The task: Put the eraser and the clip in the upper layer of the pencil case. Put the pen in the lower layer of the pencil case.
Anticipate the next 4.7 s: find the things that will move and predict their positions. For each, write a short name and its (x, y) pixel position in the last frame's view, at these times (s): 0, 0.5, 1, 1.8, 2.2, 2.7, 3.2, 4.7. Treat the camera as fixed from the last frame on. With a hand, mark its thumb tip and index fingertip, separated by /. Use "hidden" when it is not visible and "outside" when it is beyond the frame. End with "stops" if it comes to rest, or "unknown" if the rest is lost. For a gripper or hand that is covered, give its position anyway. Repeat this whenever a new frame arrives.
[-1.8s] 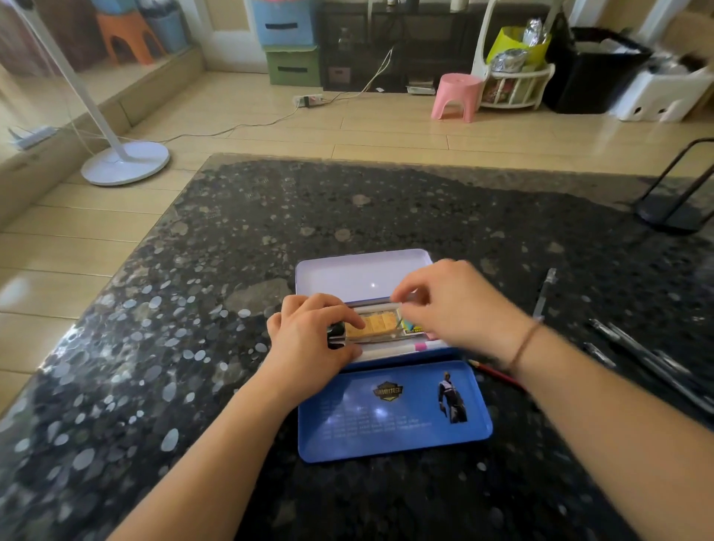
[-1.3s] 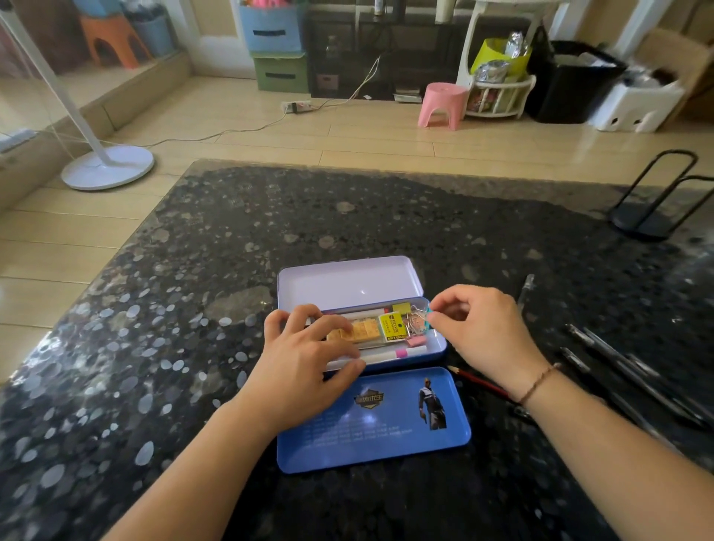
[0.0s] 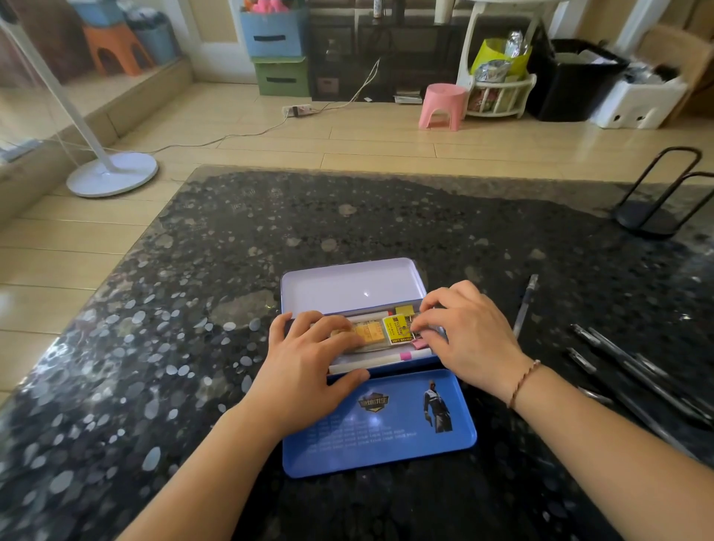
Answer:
blue pencil case tray: (379, 424) (381, 423) (455, 472) (489, 491) (486, 490) (497, 496) (503, 508) (494, 459)
black gel pen: (596, 397) (596, 397) (595, 376) (484, 482) (484, 482) (484, 482) (484, 482) hidden
black gel pen: (629, 404) (629, 404) (629, 404) (655, 404) (566, 512) stops
pair of black gel pens: (640, 374) (640, 374) (640, 374) (640, 374) (640, 374) (635, 366) (614, 369) (478, 461)
left hand: (367, 369)/(364, 343) (398, 408)/(396, 369) (532, 528)/(524, 515) (482, 501)/(467, 427) (475, 494)/(460, 421) outside/(490, 426) (486, 507)/(460, 387) (468, 521)/(442, 372)
right hand: (417, 326)/(410, 323) (509, 338)/(501, 318) (625, 409)/(621, 399) (631, 402)/(635, 407) (532, 419)/(521, 391) (652, 382)/(650, 373) (623, 385)/(630, 380) (548, 441)/(545, 420)

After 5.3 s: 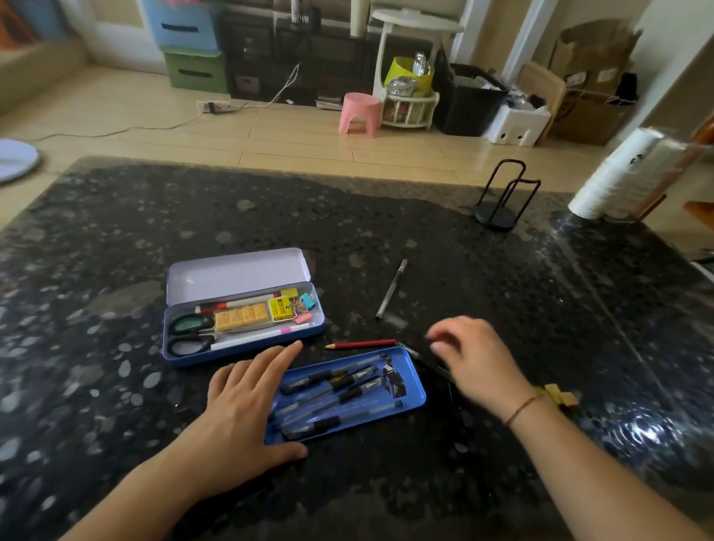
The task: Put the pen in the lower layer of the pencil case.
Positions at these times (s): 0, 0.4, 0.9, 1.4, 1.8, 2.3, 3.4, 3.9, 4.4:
blue pencil case tray: (340, 396) (340, 396) (339, 396) (337, 394) (339, 393) (345, 403) (366, 415) (368, 415) (362, 415)
red pencil: (361, 345) (361, 345) (361, 345) (361, 345) (358, 344) (343, 357) (340, 489) (396, 359) (387, 356)
black gel pen: (392, 289) (392, 289) (392, 289) (392, 289) (392, 289) (392, 289) (392, 289) (392, 289) (346, 406)
black gel pen: (468, 359) (443, 365) hidden hidden hidden hidden hidden hidden hidden
left hand: (315, 446)/(297, 337) (314, 448)/(301, 341) (317, 440)/(303, 339) (314, 442)/(292, 331) (315, 441)/(298, 333) (310, 447)/(306, 339) (330, 452)/(337, 370) (302, 397)/(308, 363) (309, 395)/(316, 381)
right hand: (435, 344)/(427, 340) (452, 380)/(459, 365) (375, 331)/(371, 323) (378, 337)/(381, 332) (384, 341)/(377, 332) (357, 350)/(357, 349) (346, 503)/(358, 483) (402, 352)/(401, 353) (362, 398)/(364, 396)

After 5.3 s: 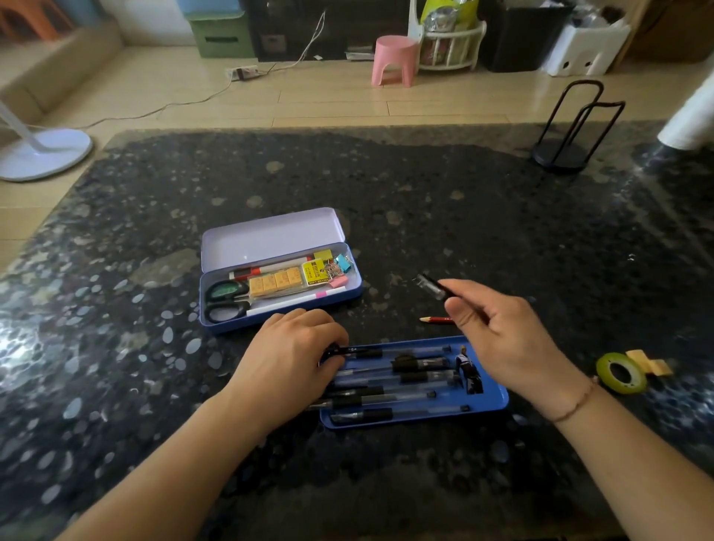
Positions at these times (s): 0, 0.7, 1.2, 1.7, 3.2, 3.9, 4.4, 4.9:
black gel pen: (446, 296) (443, 320) (403, 335) (386, 348) (386, 349) hidden hidden hidden
left hand: (345, 359)/(352, 343) (350, 355)/(354, 342) (334, 355)/(348, 345) (347, 359)/(354, 344) (352, 357)/(359, 338) (392, 329)/(411, 286) (358, 326)/(349, 304) (359, 374)/(364, 361)
right hand: (446, 300)/(431, 281) (444, 307)/(460, 272) (422, 327)/(435, 321) (420, 349)/(410, 333) (430, 364)/(441, 367) (443, 287)/(462, 254) (429, 346)/(423, 337) (416, 357)/(409, 355)

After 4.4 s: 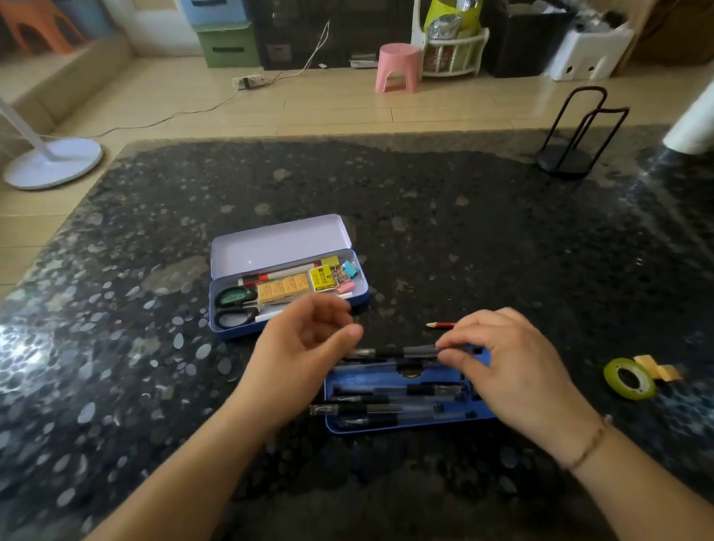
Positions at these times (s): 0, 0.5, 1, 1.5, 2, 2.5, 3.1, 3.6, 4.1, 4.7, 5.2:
left hand: (367, 332)/(357, 311) (367, 380)/(372, 367) (380, 379)/(381, 373) (374, 366)/(370, 354) (347, 345)/(354, 342) (364, 377)/(358, 368) (373, 384)/(364, 374) (347, 388)/(345, 383) (351, 389)/(354, 385) (334, 388)/(336, 381) (394, 368)/(407, 360)
right hand: (437, 352)/(431, 343) (423, 363)/(417, 361) (491, 324)/(483, 328) (486, 326)/(477, 329) (429, 357)/(421, 359) (445, 367)/(446, 364) (436, 373)/(444, 368) (448, 393)/(445, 384) (445, 379)/(454, 379) (369, 428)/(372, 414) (418, 343)/(419, 296)

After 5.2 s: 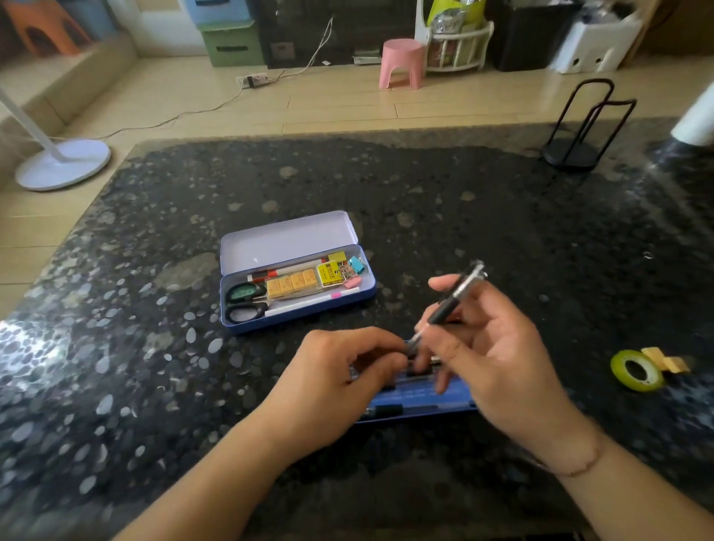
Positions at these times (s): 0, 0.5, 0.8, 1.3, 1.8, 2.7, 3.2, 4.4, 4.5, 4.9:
red pencil: (474, 319) (474, 319) (474, 319) (474, 319) (474, 319) (474, 319) (474, 319) (452, 339) (426, 389) (416, 405)
left hand: (402, 360)/(415, 351) (395, 383)/(395, 382) (361, 386)/(366, 376) (363, 387)/(369, 380) (370, 393)/(371, 382) (366, 403)/(369, 391) (363, 401)/(358, 391) (373, 399)/(346, 394) (371, 398)/(345, 393) (367, 400)/(345, 398)
right hand: (426, 334)/(426, 289) (459, 373)/(449, 363) (442, 380)/(451, 371) (440, 382)/(448, 374) (442, 386)/(462, 378) (446, 386)/(460, 383) (444, 410)/(455, 388) (468, 337)/(465, 339) (439, 379)/(441, 381) (427, 386)/(420, 375)

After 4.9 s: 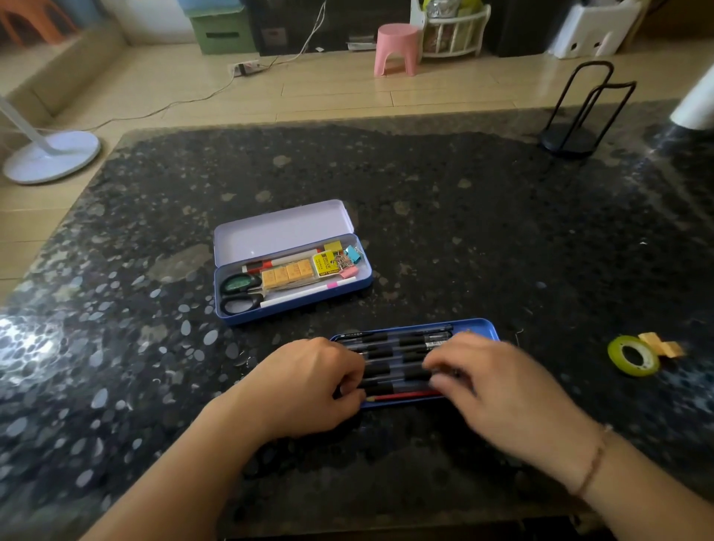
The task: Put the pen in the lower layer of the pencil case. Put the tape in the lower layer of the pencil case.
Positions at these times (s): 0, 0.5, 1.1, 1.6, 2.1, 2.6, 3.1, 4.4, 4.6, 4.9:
yellow-green tape roll: (633, 356) (633, 356) (633, 356) (633, 356) (624, 344) (490, 341) (486, 339) (481, 342) stops
small tan erasers: (662, 346) (662, 346) (662, 346) (662, 346) (662, 346) (662, 346) (662, 346) (662, 346) (662, 350) (681, 369)
left hand: (364, 390)/(343, 388) (379, 390)/(381, 373) (375, 386)/(364, 377) (424, 417)/(425, 334) (469, 413)/(470, 329) (472, 386)/(474, 347) (467, 377)/(470, 349) (517, 374)/(517, 317) (643, 373)/(662, 318) (663, 371)/(671, 354)
right hand: (425, 374)/(418, 364) (444, 354)/(461, 368) (448, 368)/(471, 372) (613, 367)/(604, 306) (608, 378)/(589, 323) (473, 363)/(461, 313) (467, 358)/(452, 299) (671, 368)/(675, 307) (678, 382)/(663, 338) (682, 376)/(673, 359)

